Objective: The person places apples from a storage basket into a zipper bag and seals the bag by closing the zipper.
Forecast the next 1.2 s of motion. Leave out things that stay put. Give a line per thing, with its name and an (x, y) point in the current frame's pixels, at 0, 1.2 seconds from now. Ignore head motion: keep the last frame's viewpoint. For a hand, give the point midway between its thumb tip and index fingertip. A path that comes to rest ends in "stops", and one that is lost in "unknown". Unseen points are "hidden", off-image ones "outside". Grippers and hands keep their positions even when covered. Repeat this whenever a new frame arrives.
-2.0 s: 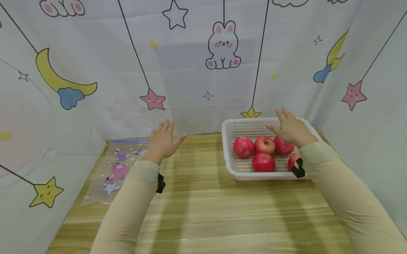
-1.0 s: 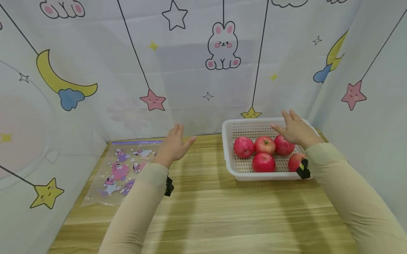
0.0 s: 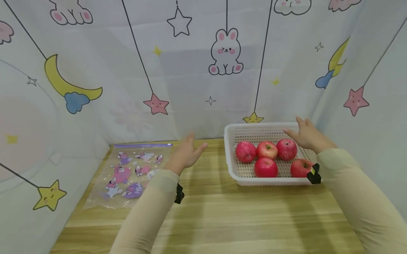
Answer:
right hand: (285, 122) (298, 127)

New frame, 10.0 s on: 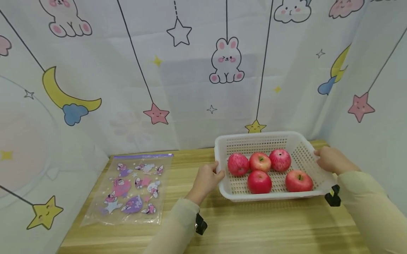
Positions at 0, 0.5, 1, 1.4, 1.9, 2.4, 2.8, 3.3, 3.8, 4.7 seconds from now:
white plastic basket of apples: (272, 167) (268, 166) (264, 167) (261, 166) (257, 166) (253, 168) (249, 169) (246, 169) (245, 169) (240, 169)
left hand: (217, 165) (214, 165) (211, 166) (208, 167) (204, 167) (200, 168) (196, 168) (193, 169) (191, 170) (187, 170)

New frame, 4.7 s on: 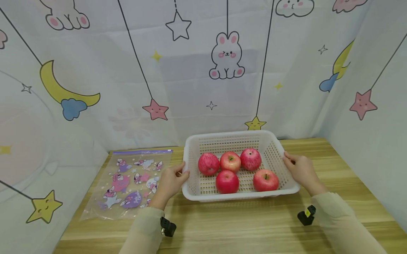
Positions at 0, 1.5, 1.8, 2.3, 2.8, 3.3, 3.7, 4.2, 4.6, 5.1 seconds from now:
left hand: (185, 166) (146, 172) (142, 174) (146, 181) (147, 181) (148, 183) (148, 184) (148, 186) (152, 185) (154, 187)

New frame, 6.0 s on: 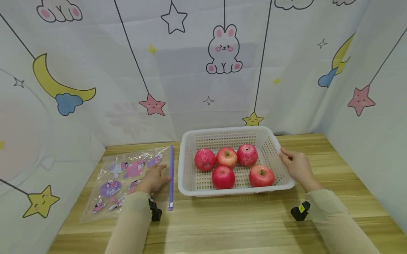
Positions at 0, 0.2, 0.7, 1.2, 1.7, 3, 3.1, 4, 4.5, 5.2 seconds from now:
clear cartoon-print zipper bag with purple zipper: (131, 182) (131, 182) (131, 183) (131, 183) (133, 183) (140, 177) (140, 177) (136, 172) (135, 168) (150, 169)
left hand: (165, 170) (167, 170) (168, 175) (168, 176) (167, 173) (162, 162) (162, 162) (158, 153) (154, 146) (152, 141)

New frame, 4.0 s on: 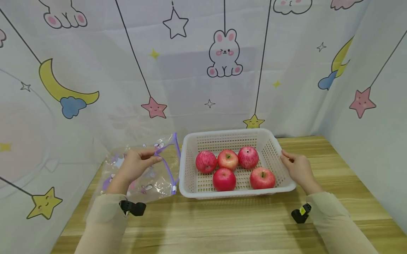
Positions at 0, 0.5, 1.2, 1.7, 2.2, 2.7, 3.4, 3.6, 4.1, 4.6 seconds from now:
clear cartoon-print zipper bag with purple zipper: (138, 174) (137, 170) (152, 171) (156, 176) (156, 176) (157, 175) (159, 175) stops
left hand: (160, 155) (155, 148) (153, 143) (177, 158) (183, 163) (182, 164) (179, 160) (176, 157) (171, 151) (168, 150)

